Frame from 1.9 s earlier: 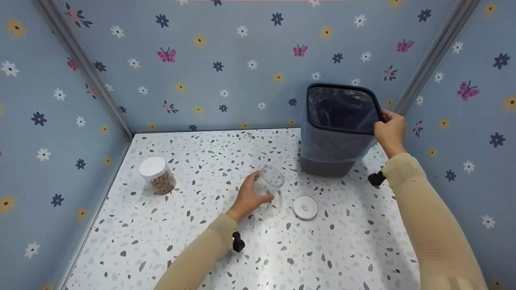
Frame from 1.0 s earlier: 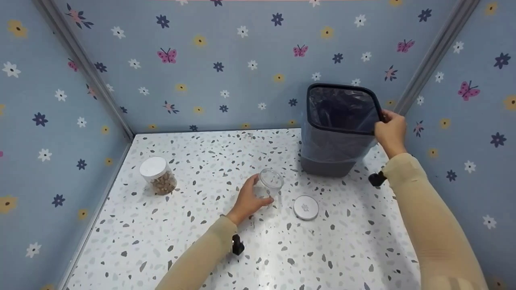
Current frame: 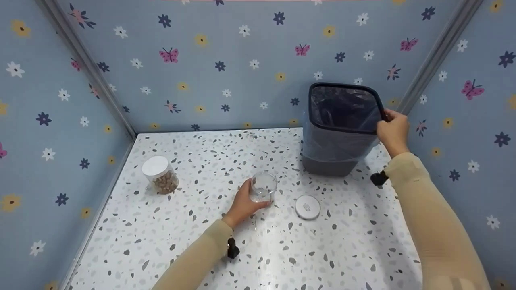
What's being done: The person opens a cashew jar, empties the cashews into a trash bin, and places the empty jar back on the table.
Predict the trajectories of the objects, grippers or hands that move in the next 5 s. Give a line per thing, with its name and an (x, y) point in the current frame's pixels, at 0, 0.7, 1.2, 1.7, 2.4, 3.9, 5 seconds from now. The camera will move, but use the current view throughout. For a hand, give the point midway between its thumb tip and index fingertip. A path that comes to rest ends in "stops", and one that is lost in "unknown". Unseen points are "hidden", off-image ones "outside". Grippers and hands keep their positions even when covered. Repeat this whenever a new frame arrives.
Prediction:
left hand: (257, 186) (256, 188) (252, 190) (243, 190) (234, 190) (204, 184) (180, 179)

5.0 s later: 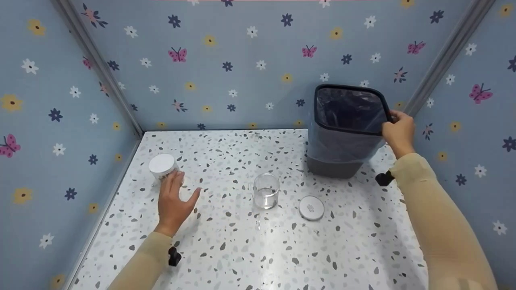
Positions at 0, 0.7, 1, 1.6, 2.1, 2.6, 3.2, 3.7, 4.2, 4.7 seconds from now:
left hand: (186, 177) (169, 175) (160, 174) (155, 172) (153, 171) (153, 170) (154, 170) (157, 170) (159, 170) unknown
right hand: (382, 114) (381, 114) (381, 114) (384, 106) (379, 105) (369, 106) (358, 114) (349, 122) (343, 132) (334, 142)

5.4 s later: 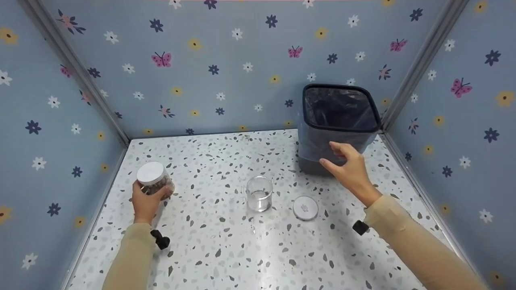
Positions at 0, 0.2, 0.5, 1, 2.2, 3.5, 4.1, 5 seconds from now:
clear jar of cashews: (156, 183) (156, 183) (156, 182) (160, 181) (182, 175) (217, 175) (230, 175) (241, 178)
white screw lid: (150, 172) (150, 172) (151, 172) (155, 169) (179, 163) (220, 161) (235, 163) (250, 168)
left hand: (149, 177) (149, 177) (150, 177) (153, 174) (177, 170) (212, 168) (225, 171) (238, 173)
right hand: (320, 149) (317, 151) (314, 153) (307, 154) (295, 155) (280, 154) (274, 161) (263, 165)

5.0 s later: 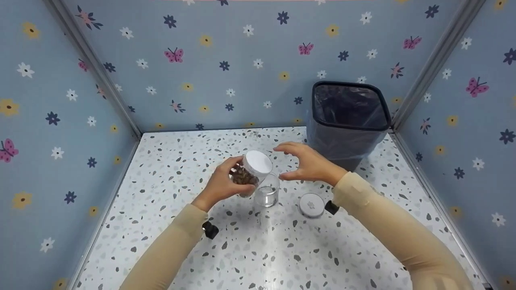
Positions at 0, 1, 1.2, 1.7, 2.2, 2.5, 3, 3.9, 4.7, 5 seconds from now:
clear jar of cashews: (249, 172) (259, 176) stops
white screw lid: (258, 163) (272, 167) (272, 167) (272, 166) (276, 163) (278, 162) (278, 159) (278, 159) (277, 164) (278, 167)
left hand: (246, 168) (257, 173) (258, 173) (259, 173) (262, 173) (264, 173) (265, 170) (265, 171) (264, 173) (263, 174)
right hand: (271, 160) (262, 164) (262, 164) (260, 163) (264, 161) (267, 158) (264, 153) (265, 153) (261, 160) (263, 164)

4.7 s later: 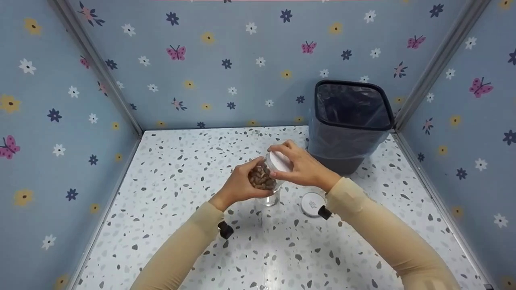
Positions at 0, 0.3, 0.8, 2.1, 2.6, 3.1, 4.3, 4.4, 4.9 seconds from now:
right hand: (263, 159) (265, 163) (271, 157) (273, 166) (272, 158) (271, 165) (270, 162) (270, 163) (271, 171)

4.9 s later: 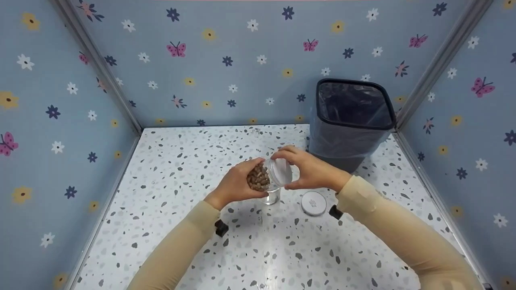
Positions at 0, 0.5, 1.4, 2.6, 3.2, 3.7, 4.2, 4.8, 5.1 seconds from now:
white screw lid: (280, 171) (280, 172) (281, 169) (280, 167) (281, 172) (281, 174) (282, 173) (289, 171) (294, 171)
right hand: (272, 170) (273, 172) (272, 166) (269, 161) (271, 171) (272, 173) (274, 172) (279, 171) (283, 170)

